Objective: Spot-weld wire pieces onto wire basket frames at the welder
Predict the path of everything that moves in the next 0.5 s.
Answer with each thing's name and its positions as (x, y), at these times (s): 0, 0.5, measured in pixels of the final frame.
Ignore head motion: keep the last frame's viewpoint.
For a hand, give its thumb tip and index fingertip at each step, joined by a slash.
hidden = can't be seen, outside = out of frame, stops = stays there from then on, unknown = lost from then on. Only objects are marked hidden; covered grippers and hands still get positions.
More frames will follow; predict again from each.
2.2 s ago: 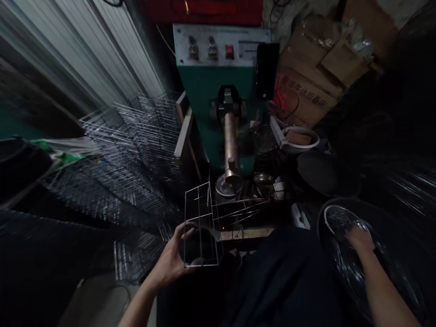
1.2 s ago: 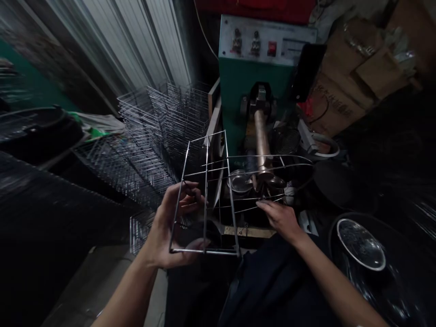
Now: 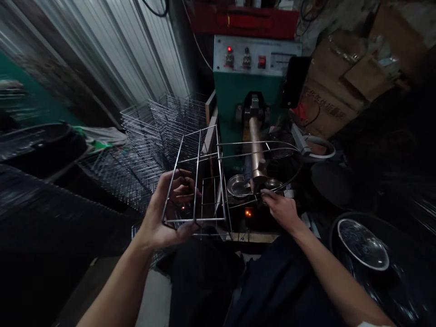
wire basket frame: (218, 178) (219, 167)
left hand: (201, 220)/(189, 174) (201, 203)/(192, 162)

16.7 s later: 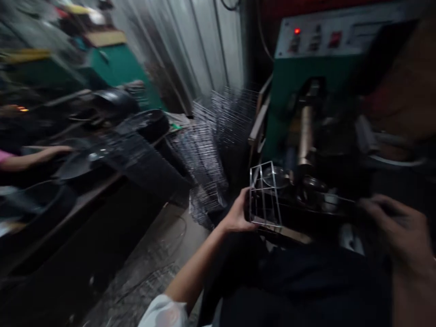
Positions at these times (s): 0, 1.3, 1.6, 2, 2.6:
wire basket frame: (276, 197) (289, 200) (290, 198) (290, 195) (290, 190)
left hand: (264, 226)/(257, 190) (274, 225)/(270, 189) (274, 221)/(271, 188) (275, 218)/(272, 186) (276, 213)/(273, 182)

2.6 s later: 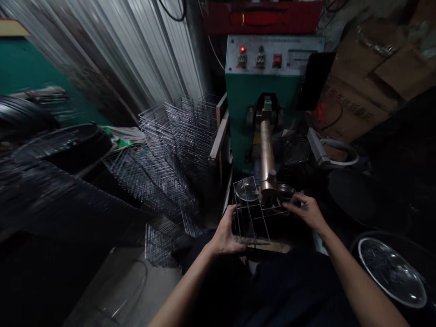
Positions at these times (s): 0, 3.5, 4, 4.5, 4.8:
wire basket frame: (259, 212) (253, 211) (257, 212) (253, 228) (257, 224)
left hand: (247, 243)/(240, 206) (254, 251)/(248, 203) (253, 250)/(243, 202) (242, 267)/(234, 219) (244, 263)/(237, 221)

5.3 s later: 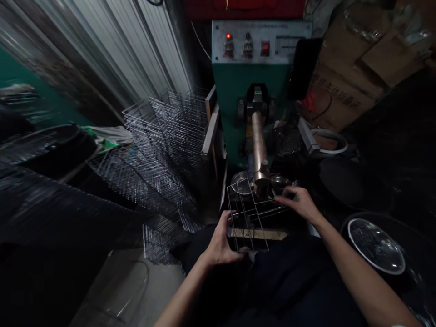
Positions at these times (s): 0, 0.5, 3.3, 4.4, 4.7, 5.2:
wire basket frame: (254, 214) (255, 211) (244, 261) (256, 214) (256, 211) (256, 208)
left hand: (245, 249)/(235, 211) (246, 246)/(237, 208) outside/(220, 242) (250, 247)/(239, 209) (251, 244)/(238, 205) (252, 239)/(241, 204)

